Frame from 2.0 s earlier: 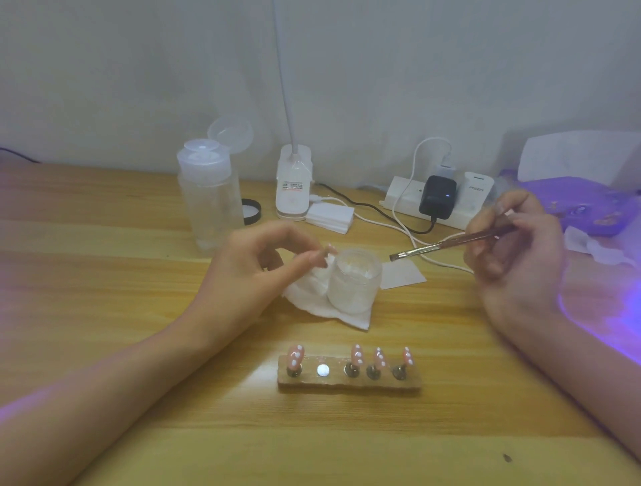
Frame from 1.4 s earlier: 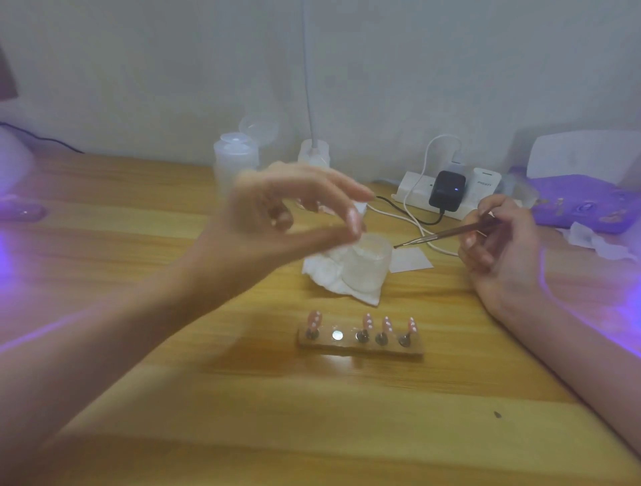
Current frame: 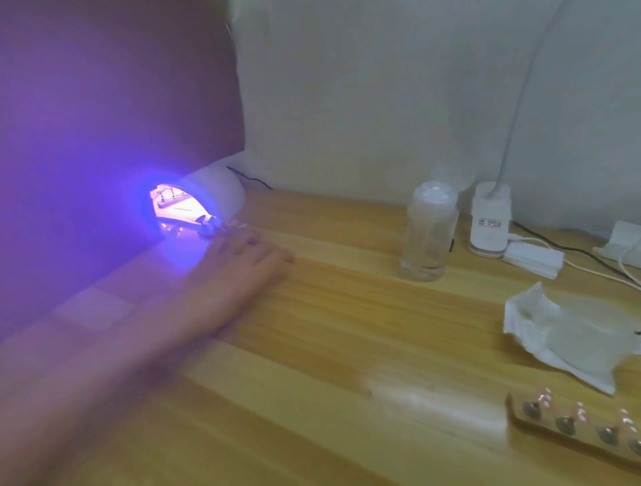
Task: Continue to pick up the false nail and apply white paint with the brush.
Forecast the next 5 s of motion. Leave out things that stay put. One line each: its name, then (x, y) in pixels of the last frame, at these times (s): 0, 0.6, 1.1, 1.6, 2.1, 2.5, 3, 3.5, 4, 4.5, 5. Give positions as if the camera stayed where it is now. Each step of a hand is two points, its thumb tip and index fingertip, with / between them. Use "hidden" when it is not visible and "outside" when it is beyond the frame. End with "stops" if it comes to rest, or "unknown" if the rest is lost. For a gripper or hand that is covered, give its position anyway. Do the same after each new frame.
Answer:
pink dotted false nail on metal peg: (614, 429) (614, 429) (614, 429) (614, 429) (614, 429) (614, 429) (609, 434) (615, 351) (588, 316) (573, 300) (573, 306)
wooden magnetic nail stand: (591, 431) (591, 431) (591, 431) (585, 438) (573, 437) stops

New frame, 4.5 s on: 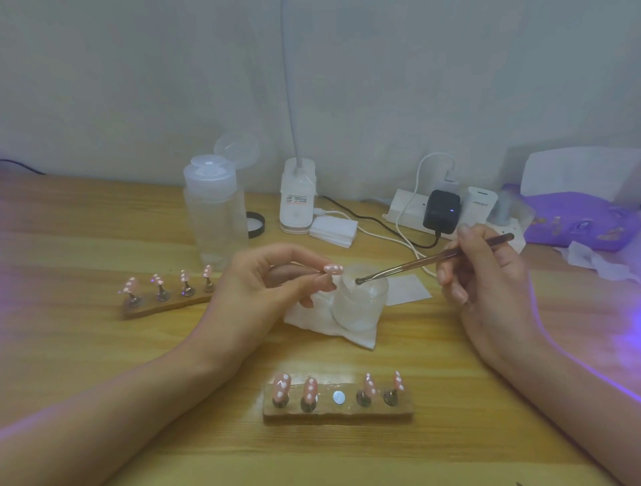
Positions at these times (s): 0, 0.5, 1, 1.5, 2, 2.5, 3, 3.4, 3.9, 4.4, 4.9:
brown-handled nail brush: (435, 259) (431, 256) (424, 260) stops
pink dotted false nail on metal peg: (333, 271) (341, 274) (346, 278) stops
left hand: (331, 280)/(336, 274) (334, 284)/(327, 285) (335, 286)/(329, 290) (335, 284)/(336, 285) (334, 285)/(332, 290) stops
right hand: (460, 222)/(459, 249) (458, 227)/(451, 247) (454, 228)/(445, 249) (452, 226)/(442, 249) (454, 227)/(445, 248) (453, 227)/(447, 248) (457, 225)/(448, 246) (451, 227)/(439, 248) (450, 227)/(441, 248) (452, 227)/(442, 247) (455, 226)/(448, 247)

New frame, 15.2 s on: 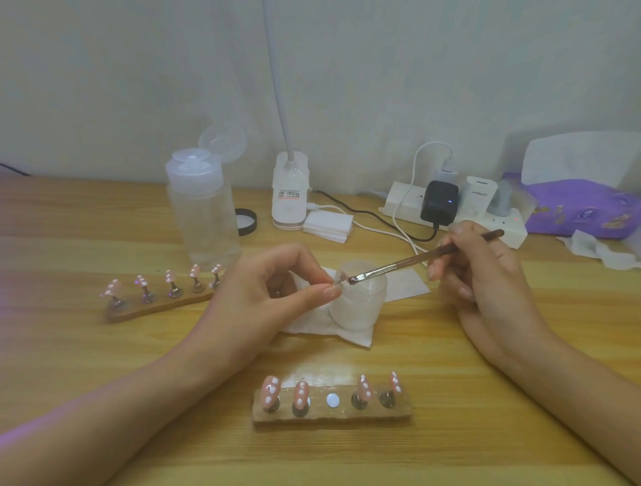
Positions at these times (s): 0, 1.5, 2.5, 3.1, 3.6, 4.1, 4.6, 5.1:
brown-handled nail brush: (426, 257) (424, 254) (424, 252) (422, 254) (424, 257) (455, 250) (464, 250) (477, 246)
pink dotted false nail on metal peg: (343, 279) (344, 279) (342, 278) (343, 279) (342, 280) (343, 281) (343, 281) (334, 263)
left hand: (340, 290)/(326, 296) (336, 284)/(328, 292) (337, 286)/(329, 292) (336, 287)/(328, 294) (337, 288)/(328, 294) (340, 288)/(329, 292) (339, 288)/(328, 295) (330, 270)/(321, 278)
right hand: (451, 221)/(446, 243) (449, 219)/(440, 242) (457, 215)/(443, 239) (456, 217)/(442, 239) (456, 219)/(442, 242) (484, 214)/(481, 239) (501, 228)/(482, 220) (524, 226)/(508, 231)

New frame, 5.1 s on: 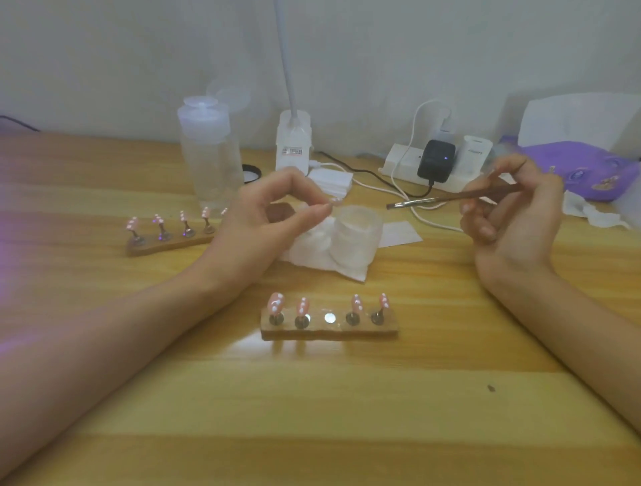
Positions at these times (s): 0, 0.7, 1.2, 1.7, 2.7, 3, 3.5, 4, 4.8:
brown-handled nail brush: (466, 194) (438, 191) (435, 192) (429, 197) (428, 199) (429, 200) (437, 194) (412, 191) (427, 196)
pink dotted false nail on metal peg: (334, 203) (285, 176) (334, 294) (336, 314) (327, 304) (348, 294) stops
large pink dotted false nail on metal peg: (275, 309) (275, 309) (275, 309) (275, 309) (275, 309) (275, 309) (275, 309) (297, 296) (330, 208)
wooden magnetic nail stand: (330, 323) (330, 323) (330, 323) (330, 323) (330, 323) (324, 321) (344, 306) stops
left hand: (330, 209)/(321, 216) (292, 191)/(280, 185) (351, 301)/(339, 300) (354, 324)/(348, 318) (344, 325)/(330, 313) (302, 343)/(316, 284) (293, 313)/(297, 290) (308, 292)/(295, 298) (330, 216)/(322, 216)
right hand: (510, 175)/(494, 177) (461, 169)/(459, 186) (454, 166)/(460, 185) (446, 171)/(450, 189) (445, 173)/(449, 190) (445, 173)/(449, 190) (463, 160)/(462, 185) (409, 156)/(418, 188) (454, 161)/(450, 187)

